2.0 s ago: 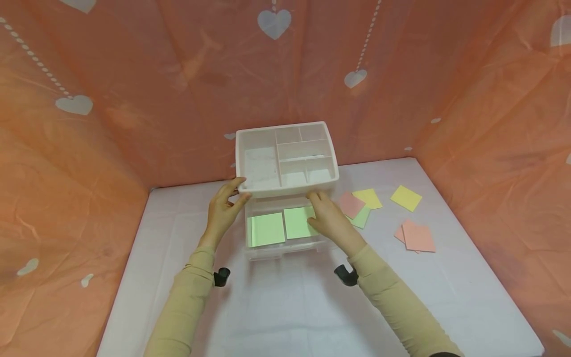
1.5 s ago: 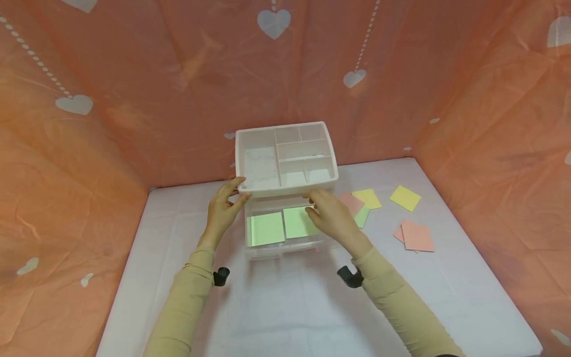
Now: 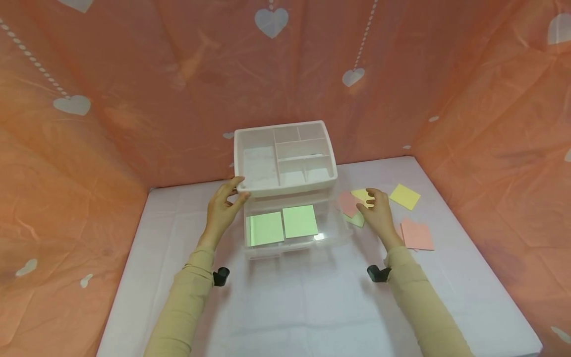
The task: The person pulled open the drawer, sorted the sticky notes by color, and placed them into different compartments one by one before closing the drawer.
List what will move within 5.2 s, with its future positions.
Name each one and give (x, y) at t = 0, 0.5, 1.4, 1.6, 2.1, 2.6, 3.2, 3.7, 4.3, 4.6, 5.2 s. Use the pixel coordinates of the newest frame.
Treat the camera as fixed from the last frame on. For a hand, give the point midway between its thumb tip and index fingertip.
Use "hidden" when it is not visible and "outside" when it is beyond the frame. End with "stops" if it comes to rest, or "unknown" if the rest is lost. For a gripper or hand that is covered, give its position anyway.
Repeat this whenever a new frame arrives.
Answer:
green sticky note pad: (356, 218) (357, 215) (357, 217) (360, 218) (358, 222) (360, 223) (359, 218) (363, 208) (365, 199) (366, 194) (359, 189)
right hand: (360, 197) (360, 210) (358, 216) (359, 216) (362, 220) (362, 223) (369, 212) (374, 203) (378, 194) (379, 190) (374, 183)

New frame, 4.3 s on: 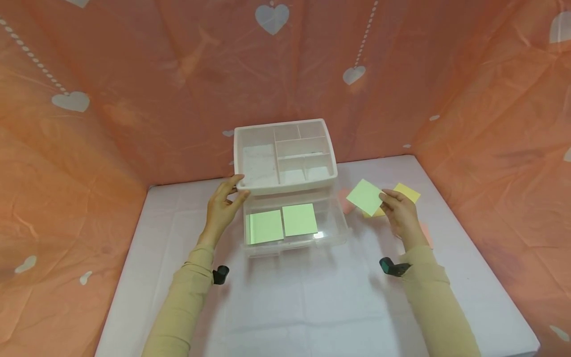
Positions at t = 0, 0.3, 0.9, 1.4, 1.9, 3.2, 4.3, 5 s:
green sticky note pad: (365, 197) (366, 193) (359, 188) (342, 191) (324, 202) (303, 221) stops
right hand: (378, 193) (379, 189) (374, 182) (356, 182) (336, 189) (307, 207) (306, 201) (326, 184)

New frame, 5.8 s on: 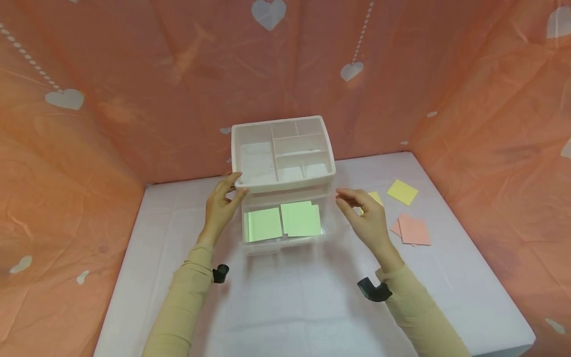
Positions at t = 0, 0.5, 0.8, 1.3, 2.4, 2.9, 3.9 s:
clear plastic drawer with green notes: (284, 224) (284, 224) (284, 224) (284, 220) (283, 199) (284, 195) (285, 194)
right hand: (333, 198) (312, 231) (305, 241) (301, 236) (295, 201) (289, 202) (290, 216)

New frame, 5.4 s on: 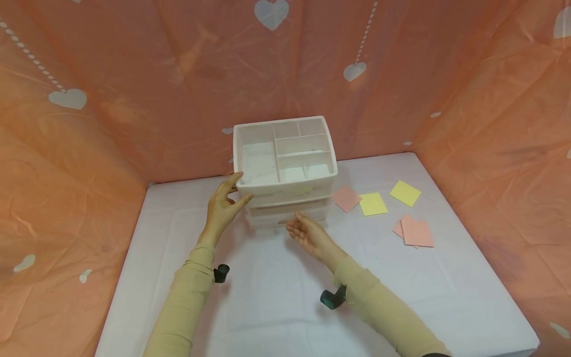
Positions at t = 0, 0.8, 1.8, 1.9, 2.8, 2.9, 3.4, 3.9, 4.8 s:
clear plastic drawer: (286, 215) (288, 226) (290, 235) stops
right hand: (291, 215) (292, 233) (296, 252) (297, 253) (297, 246) (303, 238) (348, 201) (403, 196) (423, 230)

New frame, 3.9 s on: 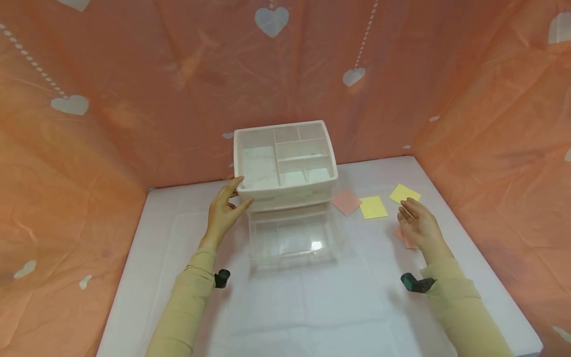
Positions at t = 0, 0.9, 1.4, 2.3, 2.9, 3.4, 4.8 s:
pink sticky note pad: (417, 236) (417, 236) (418, 237) (418, 233) (397, 218) (360, 216) (275, 233)
right hand: (403, 199) (424, 233) (424, 240) (429, 231) (408, 216) (370, 214) (284, 229)

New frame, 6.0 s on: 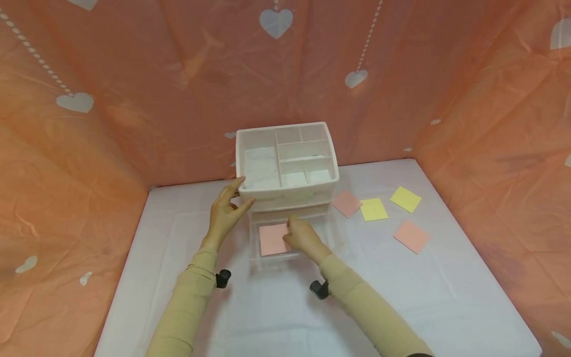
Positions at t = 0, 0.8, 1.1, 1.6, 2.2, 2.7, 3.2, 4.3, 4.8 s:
right hand: (282, 234) (286, 221) (295, 215) (323, 205) (367, 208) (407, 221) (413, 235) (418, 242) (421, 236)

